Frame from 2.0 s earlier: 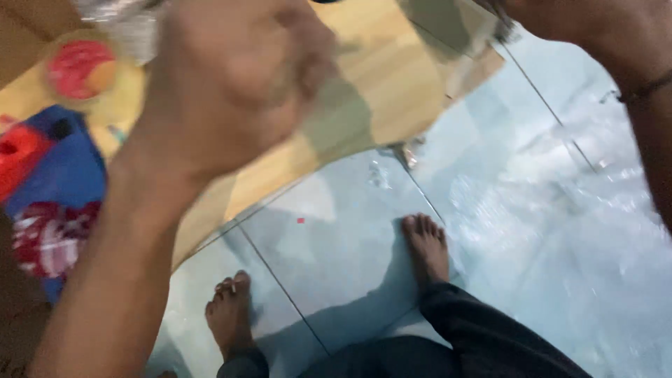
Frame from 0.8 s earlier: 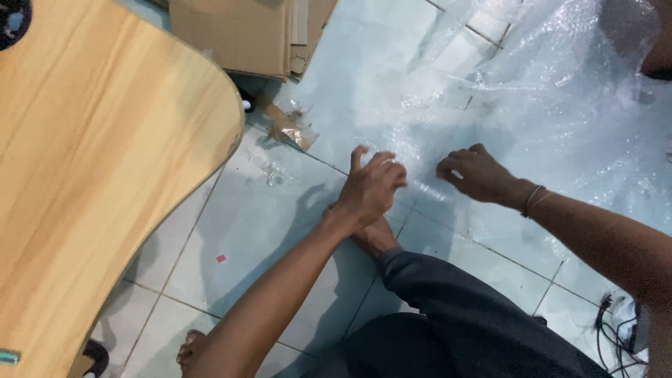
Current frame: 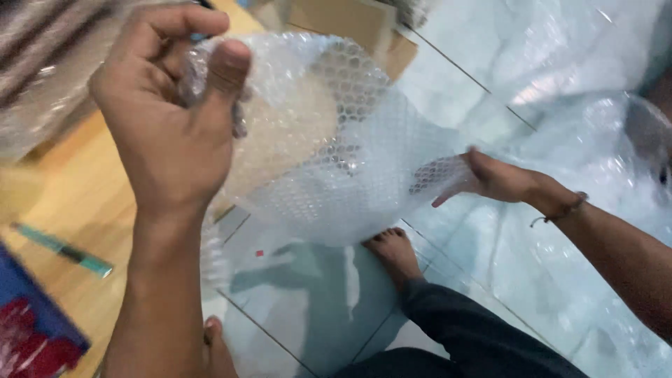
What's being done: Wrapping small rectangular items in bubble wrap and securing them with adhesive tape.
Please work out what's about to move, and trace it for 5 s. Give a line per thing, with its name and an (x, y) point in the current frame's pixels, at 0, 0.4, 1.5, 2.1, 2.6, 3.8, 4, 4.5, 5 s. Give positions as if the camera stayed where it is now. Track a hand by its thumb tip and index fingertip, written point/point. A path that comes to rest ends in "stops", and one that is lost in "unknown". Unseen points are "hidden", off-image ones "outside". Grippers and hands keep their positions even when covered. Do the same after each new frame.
clear bubble wrap sheet: (331, 147) (262, 154) (332, 99) (336, 98) (346, 98) (339, 111) (369, 112) (339, 137) (301, 135)
left hand: (250, 54)/(224, 35) (51, 109)/outside outside outside outside (69, 231)/(79, 218) (226, 186)/(212, 164) (200, 166)/(201, 126) (186, 208)/(173, 115)
right hand: (466, 150)/(418, 179) (423, 153)/(409, 149) (397, 84)/(389, 83) (405, 79)/(402, 88) (402, 78)/(398, 79) (415, 71)/(406, 60) (466, 57)/(464, 65) (452, 83)/(446, 93) (442, 81)/(422, 83)

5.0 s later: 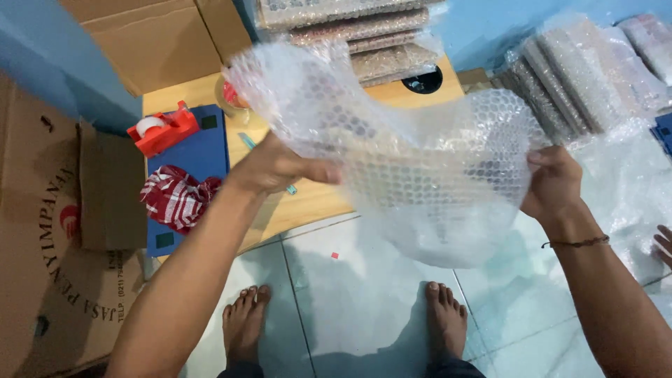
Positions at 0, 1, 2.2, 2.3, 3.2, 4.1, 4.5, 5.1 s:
clear bubble wrap sheet: (404, 163) (372, 120) (369, 116) (363, 118) (353, 122) stops
red tape dispenser: (164, 129) (164, 129) (164, 129) (164, 129) (171, 131) (174, 107) stops
red and white striped cloth: (178, 197) (178, 197) (178, 197) (178, 197) (178, 197) (178, 197) (240, 203) (263, 192)
left hand: (326, 181)/(339, 113) (312, 40)/outside (346, 200)/(350, 172) (345, 200)/(351, 169) (185, 139)/(142, 97) (203, 178)/(186, 137) (240, 211)/(246, 189) (267, 202)/(209, 160)
right hand: (537, 157)/(518, 154) (445, 148)/(446, 134) (392, 212)/(386, 185) (390, 212)/(384, 187) (324, 175)/(321, 147) (309, 167)/(308, 147) (317, 153)/(309, 135) (454, 192)/(454, 171)

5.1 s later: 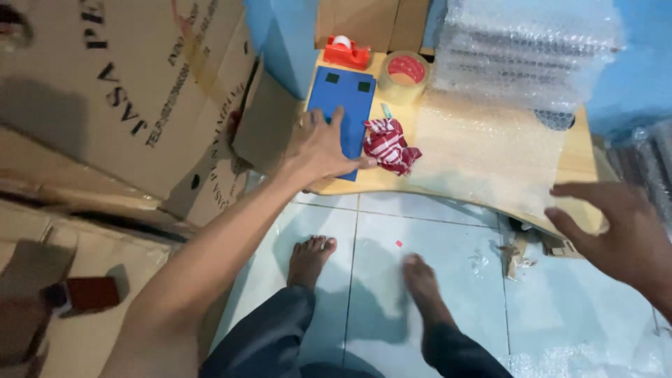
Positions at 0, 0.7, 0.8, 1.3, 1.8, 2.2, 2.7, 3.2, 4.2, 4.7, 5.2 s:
rectangular mirror with blue backing: (338, 121) (338, 121) (338, 121) (324, 121) (333, 128) (400, 154) (478, 246) (488, 186) (473, 165) (468, 168) (469, 172)
left hand: (372, 163)/(338, 110) (346, 170)/(312, 130) (345, 167)/(310, 127) (333, 170)/(304, 125) (339, 168)/(304, 126) (367, 238)/(358, 165) (424, 262)/(447, 240) (436, 197)/(409, 164) (430, 194)/(408, 142) (428, 196)/(404, 147) (433, 199)/(406, 154)
right hand: (553, 215)/(561, 197) (625, 374)/(639, 346) outside/(660, 371) (574, 319)/(574, 303) (529, 313)/(550, 305) (501, 292)/(521, 278) (542, 235)/(536, 229) (554, 195)/(537, 210) (510, 212)/(528, 173) (505, 213)/(525, 179) (508, 212)/(530, 179)

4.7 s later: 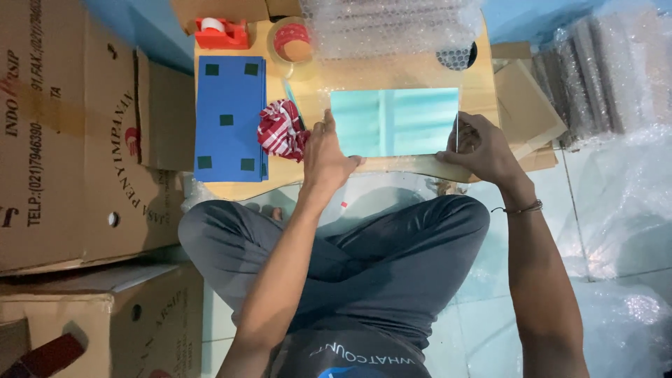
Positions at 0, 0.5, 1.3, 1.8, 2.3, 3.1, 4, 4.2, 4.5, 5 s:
red and white striped cloth: (281, 130) (281, 130) (281, 130) (281, 130) (288, 125) (419, 124) (453, 127) (416, 113) (379, 122) (362, 113)
left hand: (361, 161)/(327, 114) (366, 162)/(331, 120) (367, 163)/(330, 124) (363, 164)/(330, 127) (309, 154)/(295, 128) (402, 145)/(414, 131) (429, 144)/(443, 138) (403, 137)/(414, 126) (367, 145)/(374, 136) (354, 136)/(363, 124)
right hand: (439, 160)/(456, 119) (442, 159)/(461, 119) (444, 159)/(459, 122) (442, 161)/(456, 124) (469, 174)/(490, 163) (457, 227)/(490, 220) stops

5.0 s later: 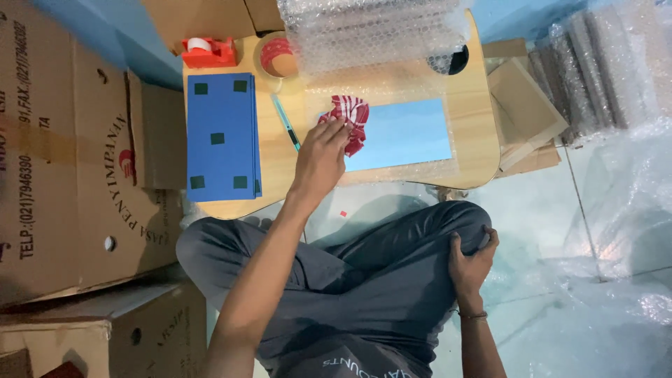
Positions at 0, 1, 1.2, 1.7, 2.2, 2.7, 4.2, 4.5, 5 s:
red and white striped cloth: (348, 123) (343, 122) (354, 142) (384, 141) (365, 120) (399, 116) (422, 109) (419, 139) (372, 145)
left hand: (343, 144)/(351, 132) (345, 144)/(351, 133) (350, 165)/(358, 149) (380, 168)/(389, 150) (367, 149)/(375, 128) (397, 141)/(401, 119) (420, 134)/(424, 116) (408, 162)/(419, 145) (368, 169)/(372, 147)

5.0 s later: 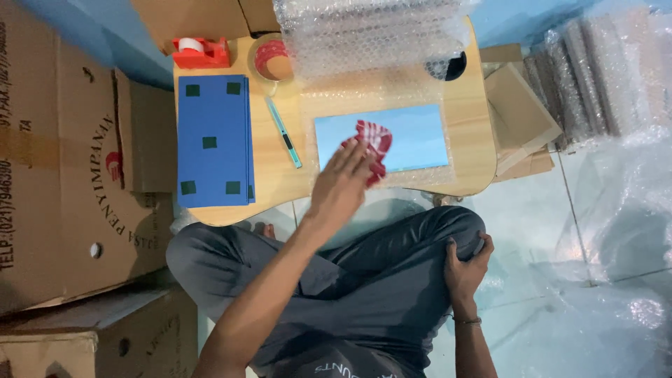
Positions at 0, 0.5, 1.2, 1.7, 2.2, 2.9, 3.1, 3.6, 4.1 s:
red and white striped cloth: (370, 149) (351, 150) (353, 127) (399, 133) (422, 129) (435, 134) (429, 153) (392, 152) (357, 153)
left hand: (365, 174)/(370, 151) (349, 172)/(352, 153) (350, 149)/(353, 132) (394, 158)/(399, 138) (415, 153)/(421, 135) (427, 160)/(435, 141) (415, 175)/(428, 154) (382, 178)/(390, 158) (350, 182)/(358, 157)

